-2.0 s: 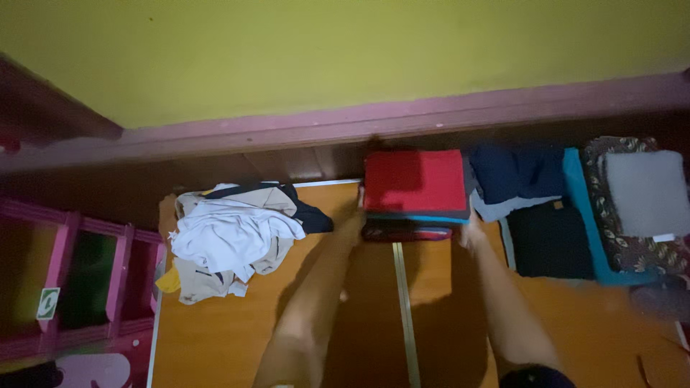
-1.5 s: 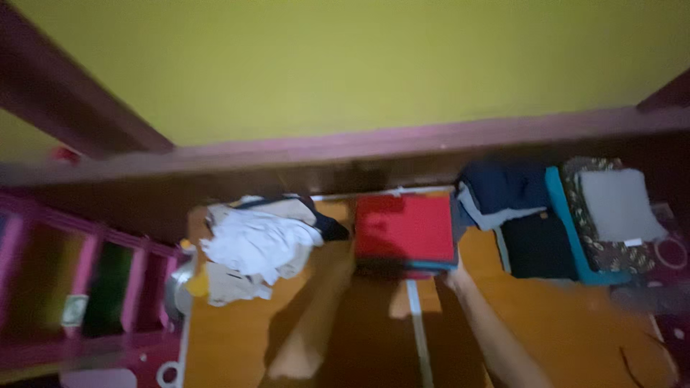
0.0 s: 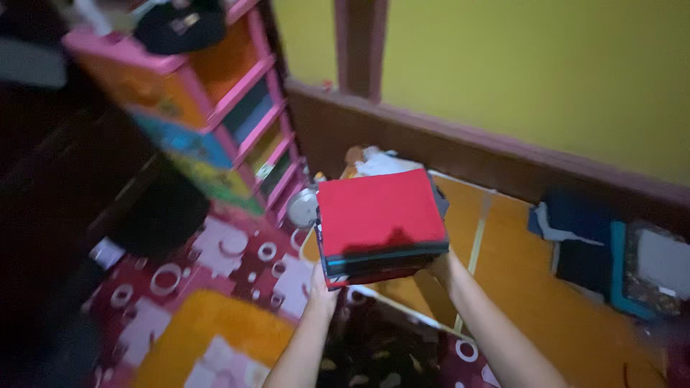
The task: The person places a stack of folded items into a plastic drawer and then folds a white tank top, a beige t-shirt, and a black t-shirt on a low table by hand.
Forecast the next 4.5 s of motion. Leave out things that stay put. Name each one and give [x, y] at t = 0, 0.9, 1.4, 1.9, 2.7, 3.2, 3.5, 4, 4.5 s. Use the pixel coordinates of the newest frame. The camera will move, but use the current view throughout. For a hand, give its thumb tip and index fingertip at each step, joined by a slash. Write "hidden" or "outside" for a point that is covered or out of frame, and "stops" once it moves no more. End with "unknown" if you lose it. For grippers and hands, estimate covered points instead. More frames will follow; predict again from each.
red-topped stack of folded clothes: [381, 216] [70, 229] [34, 222] hidden hidden hidden hidden hidden outside
black-topped stack of folded clothes: [383, 273] [85, 292] [57, 271] hidden hidden hidden hidden hidden outside
blue plastic drawer: [194, 137] [194, 137] [194, 137] [194, 137] [182, 146] [159, 146] [151, 164] [117, 177] [117, 177]
right hand: [422, 210]/[406, 208] [120, 220]/[124, 214] [83, 180]/[80, 195] [148, 138]/[143, 140] [148, 124]/[161, 127] [142, 143]/[137, 143] [125, 181]/[120, 180] [99, 197]/[96, 195] outside/[18, 123]

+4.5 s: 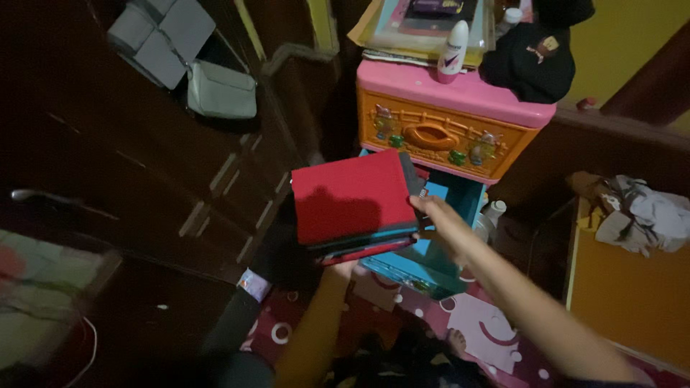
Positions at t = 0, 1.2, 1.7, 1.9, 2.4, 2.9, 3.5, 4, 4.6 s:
red-topped stack of folded clothes: [354, 198] [385, 191] [371, 186] [367, 195] [431, 170] [384, 178] [382, 186] [382, 183] [388, 178]
black-topped stack of folded clothes: [364, 250] hidden hidden hidden hidden hidden hidden hidden [345, 214]
right hand: [416, 197]/[409, 204] [418, 177]/[406, 182] [400, 171]/[399, 179] [398, 186]/[390, 186] [470, 175]/[458, 168] [402, 192]/[398, 188] [398, 193]/[414, 187] [381, 208]/[382, 185] [385, 201]/[382, 202]

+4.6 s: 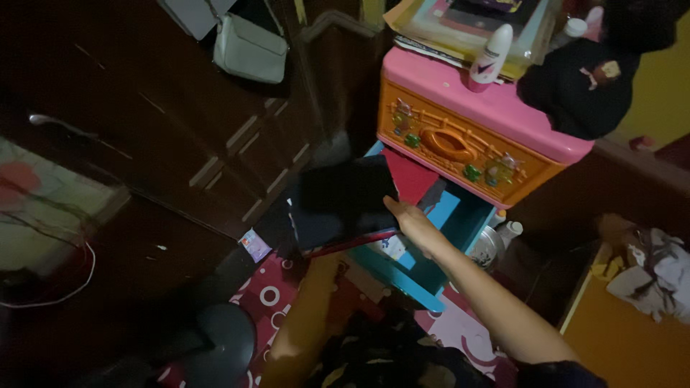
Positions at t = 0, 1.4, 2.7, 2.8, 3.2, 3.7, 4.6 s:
black-topped stack of folded clothes: [344, 205] [373, 225] [376, 224] [373, 225] [374, 228] [380, 229] [369, 218]
blue plastic drawer: [415, 248] [415, 248] [415, 248] [415, 248] [415, 248] [415, 248] [398, 232]
right hand: [389, 199]/[387, 198] [391, 236]/[392, 238] [384, 254]/[383, 189] [385, 260]/[380, 192] [397, 241]/[376, 192] [396, 261]/[383, 198] [390, 228]/[403, 202]

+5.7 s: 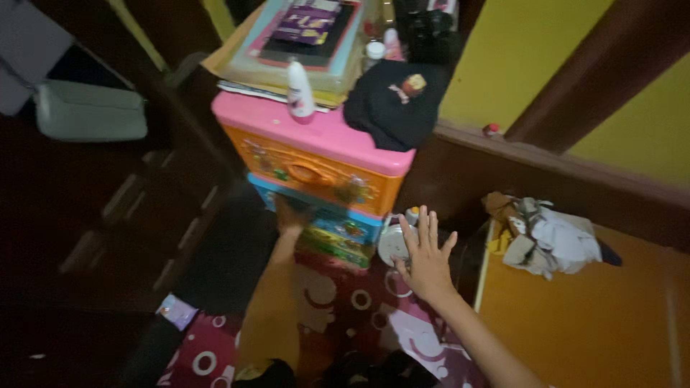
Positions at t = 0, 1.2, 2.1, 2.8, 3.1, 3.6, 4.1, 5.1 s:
blue plastic drawer: [316, 212] [324, 176] stops
white tank top: [563, 239] [563, 239] [563, 239] [563, 239] [563, 239] [563, 239] [555, 239] outside
left hand: [318, 205]/[279, 182] [571, 336]/[551, 293] [636, 292]/[631, 265] [581, 255]/[568, 235] [562, 277]/[551, 259] [552, 286]/[542, 267] [552, 286]/[538, 267] [681, 311]/[681, 304]
right hand: [393, 259]/[403, 216] outside outside [677, 290]/outside [641, 287]/[645, 266] [604, 277]/[607, 264] [586, 253]/[585, 249] outside

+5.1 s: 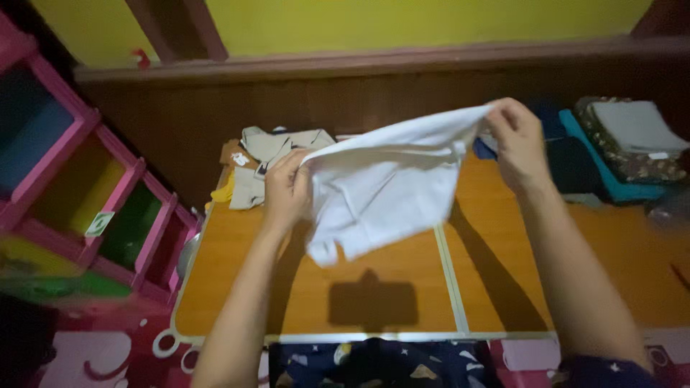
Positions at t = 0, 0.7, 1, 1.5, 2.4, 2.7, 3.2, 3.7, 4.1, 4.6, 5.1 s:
white tank top: [386, 189] [367, 285] [357, 282] [365, 238] [394, 174] [384, 245] [382, 242] stops
left hand: [309, 164]/[315, 158] [296, 273]/[284, 286] [296, 268]/[290, 279] [277, 224]/[268, 205] [289, 179]/[290, 171] [307, 281]/[313, 279] [311, 233]/[311, 230] [332, 232]/[321, 223] [377, 250]/[366, 223] [363, 247]/[348, 222] [327, 270]/[318, 230]
right hand: [487, 112]/[483, 117] [406, 228]/[407, 223] [378, 230]/[387, 230] [451, 201]/[458, 193] [491, 177]/[488, 171] [467, 276]/[461, 275] [455, 220]/[455, 223] [429, 217]/[440, 214] [387, 255]/[394, 222] [357, 253]/[365, 223] [410, 237]/[423, 213]

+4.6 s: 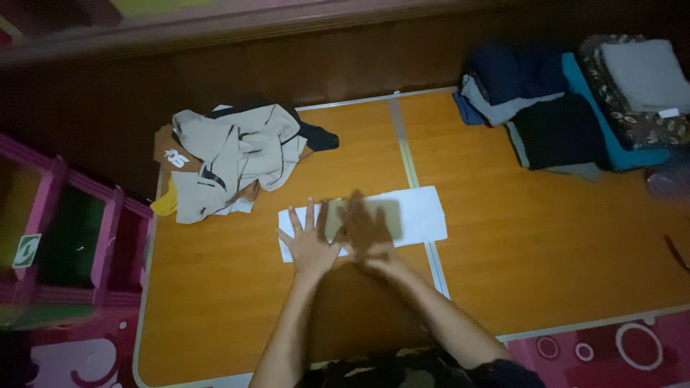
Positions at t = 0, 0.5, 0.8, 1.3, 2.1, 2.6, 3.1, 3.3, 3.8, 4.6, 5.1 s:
white tank top: [364, 223] [364, 223] [372, 223] [362, 238] [360, 224] [359, 215] [359, 215] [361, 197] [391, 120] stops
beige t-shirt: [237, 156] [237, 156] [237, 156] [237, 156] [237, 156] [237, 156] [237, 156] [237, 156] [237, 156] [246, 144] [283, 218]
left hand: [346, 233]/[326, 204] [307, 266]/[291, 222] [295, 265]/[296, 260] [306, 235]/[321, 242] [355, 240]/[335, 215] [351, 242]/[337, 210] [348, 220]/[342, 193] [339, 213]/[324, 184] [340, 213]/[325, 187] [224, 156]/[216, 154] [133, 161]/[143, 170]
right hand: [340, 238]/[345, 204] [399, 212]/[412, 181] [315, 272]/[317, 225] [372, 237]/[360, 225] [375, 205]/[377, 200] [340, 238]/[337, 207] [351, 239]/[350, 208] [357, 215]/[357, 188] [385, 135]/[387, 114] [350, 175]/[348, 171] [368, 158]/[355, 147]

